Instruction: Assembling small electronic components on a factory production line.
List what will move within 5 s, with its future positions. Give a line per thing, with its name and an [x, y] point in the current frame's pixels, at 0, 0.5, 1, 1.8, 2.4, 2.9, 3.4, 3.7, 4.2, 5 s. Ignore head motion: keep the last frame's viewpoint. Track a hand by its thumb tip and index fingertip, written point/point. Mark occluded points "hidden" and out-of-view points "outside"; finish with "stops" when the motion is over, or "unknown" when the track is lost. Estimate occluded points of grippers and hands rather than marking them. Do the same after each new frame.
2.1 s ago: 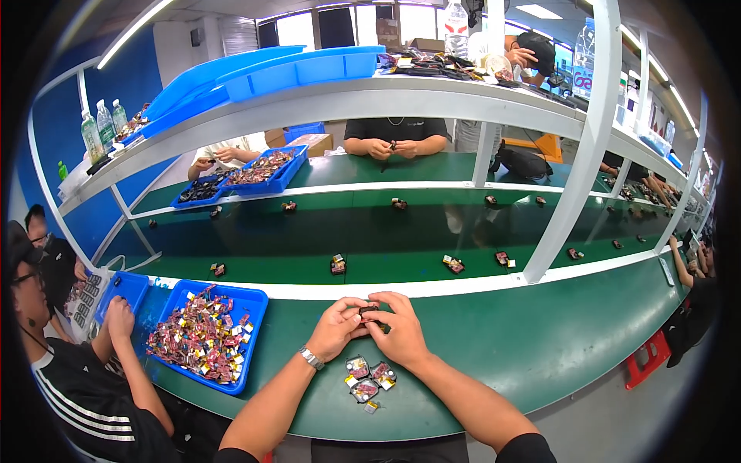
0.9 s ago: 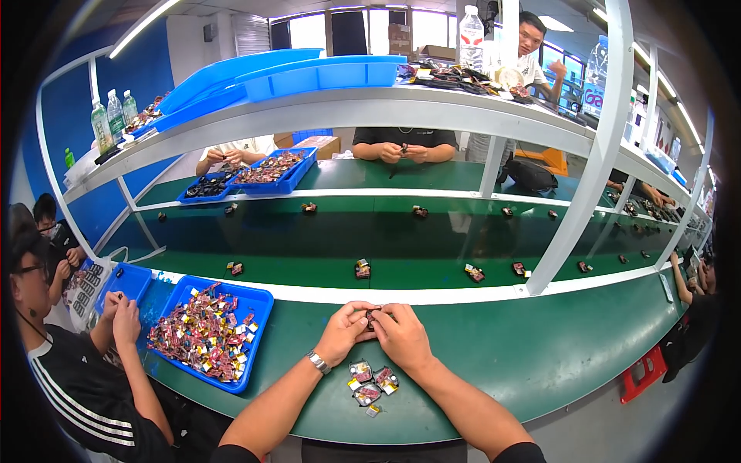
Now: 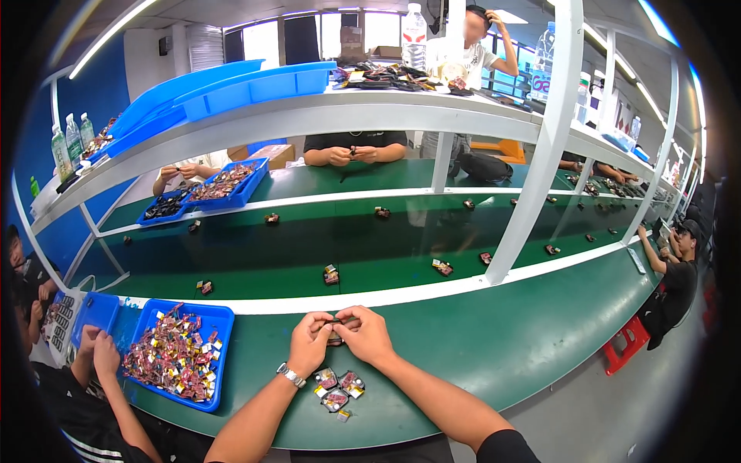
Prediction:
black watch case with circuit board: [336, 332] [378, 276] stops
black watch case with circuit board: [442, 267] [442, 267] [437, 271] [274, 353] [297, 341] [305, 347] [329, 347] [332, 350] [321, 337] [334, 332]
left hand: [329, 326]/[330, 318] [328, 326]/[330, 315] [329, 325]/[333, 315] [332, 326]/[339, 315] [334, 330]/[340, 318] [337, 338]/[342, 320] [335, 338]/[342, 326] [335, 336]/[339, 329] [333, 332]/[338, 321] [328, 331]/[332, 322]
right hand: [337, 324]/[341, 316] [402, 265]/[414, 253] [445, 276]/[456, 258] [342, 330]/[340, 316] [349, 336]/[348, 331] [347, 336]/[345, 331] [345, 344]/[342, 338] [345, 341]/[343, 336] [344, 338]/[343, 332] [338, 341]/[337, 335]

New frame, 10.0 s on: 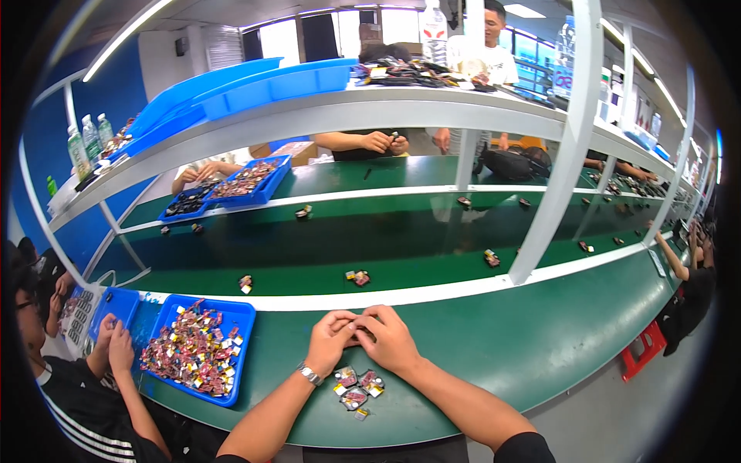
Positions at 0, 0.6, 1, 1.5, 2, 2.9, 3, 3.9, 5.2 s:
black watch case with circuit board: [358, 328] [412, 277] [480, 259] stops
black watch case with circuit board: [491, 258] [491, 258] [451, 263] [401, 268] [321, 343] [356, 331] [364, 331] [392, 348] [341, 332]
left hand: [353, 325]/[355, 318] [350, 322]/[352, 310] [354, 326]/[358, 317] [349, 322]/[355, 315] [351, 323]/[362, 320] [361, 335]/[368, 322] [361, 336]/[368, 322] [341, 335]/[342, 322] [335, 338]/[340, 327]
right hand: [362, 329]/[361, 320] [414, 272]/[417, 266] [495, 251]/[505, 243] [441, 272]/[440, 250] [369, 347]/[351, 319] [373, 344]/[369, 336] [373, 343]/[369, 336] [352, 343]/[358, 343] [344, 344]/[341, 336]

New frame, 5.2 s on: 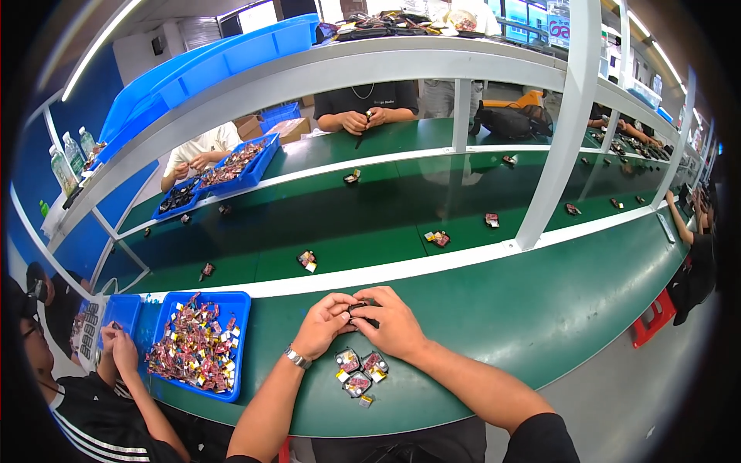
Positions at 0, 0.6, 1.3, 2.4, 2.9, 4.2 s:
black watch case with circuit board: [358, 311] [346, 315] [337, 313] [326, 321] [329, 314] [429, 238]
black watch case with circuit board: [439, 238] [439, 238] [439, 238] [439, 238] [439, 238] [365, 288]
left hand: [349, 314]/[354, 302] [341, 314]/[345, 302] [343, 308]/[348, 295] [347, 307]/[349, 298] [344, 307]/[344, 296] [337, 296]/[345, 289]
right hand: [359, 320]/[356, 312] [356, 322]/[350, 312] [355, 314]/[352, 305] [354, 313]/[353, 305] [360, 295]/[359, 288] [394, 291]/[392, 269]

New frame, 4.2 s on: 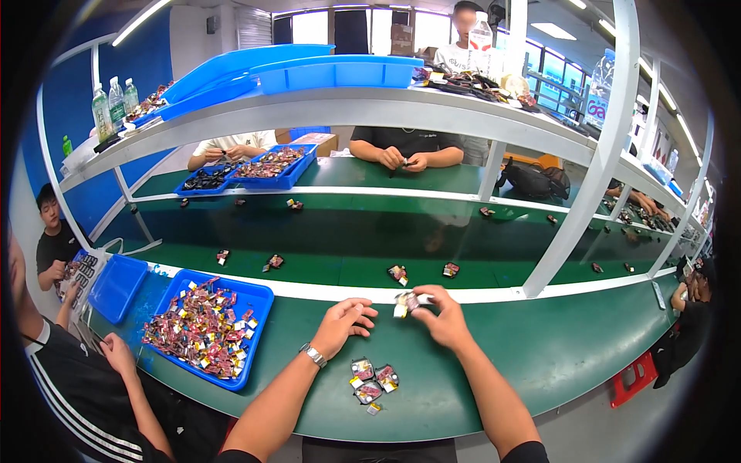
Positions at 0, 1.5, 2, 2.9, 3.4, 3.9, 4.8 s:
black watch case with circuit board: [409, 302] [387, 326] [387, 326] [389, 326] [390, 332] [391, 324] [383, 324]
left hand: [362, 308]/[369, 303] [376, 329]/[384, 318] [375, 328]/[383, 318] [376, 330]/[383, 318] [375, 334]/[383, 322] [370, 329]/[378, 318] [365, 326]/[370, 317]
right hand: [415, 313]/[417, 292] [388, 332]/[387, 321] [389, 333]/[386, 324] [391, 335]/[390, 330] [389, 341]/[387, 335] [383, 335]/[382, 329] [380, 337]/[376, 327]

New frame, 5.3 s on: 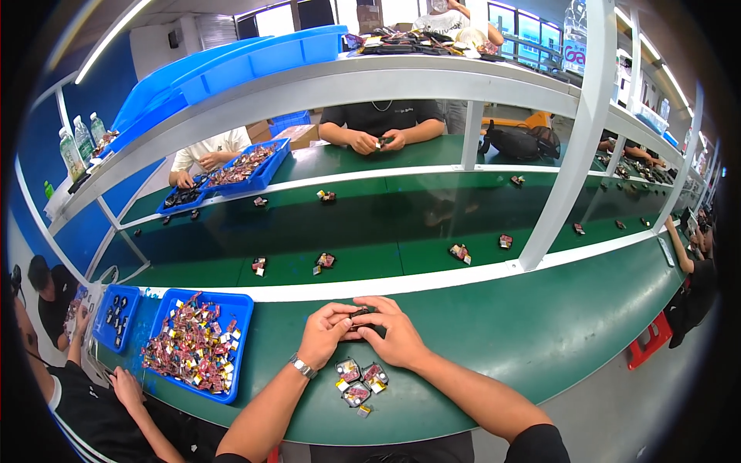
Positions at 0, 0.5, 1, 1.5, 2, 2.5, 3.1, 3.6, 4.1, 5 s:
black watch case with circuit board: [359, 318] [361, 322] [355, 321] [360, 325] [420, 259] [451, 258] stops
black watch case with circuit board: [460, 252] [460, 252] [460, 252] [460, 252] [460, 252] [499, 267] hidden outside [378, 338] [319, 357]
left hand: [352, 319]/[356, 311] [354, 318]/[361, 310] [351, 318]/[358, 310] [355, 319]/[359, 313] [350, 312]/[352, 302] [340, 305]/[342, 298] [295, 340]/[298, 330] [352, 339]/[356, 331] [351, 293]/[352, 280] [365, 305]/[366, 287]
right hand: [363, 330]/[356, 320] [368, 320]/[370, 312] [362, 324]/[364, 317] [363, 323]/[367, 318] [425, 251]/[429, 245] [485, 248]/[497, 237] [496, 365]/[512, 333] [403, 368]/[403, 329] [370, 306]/[360, 273] [381, 309]/[378, 303]

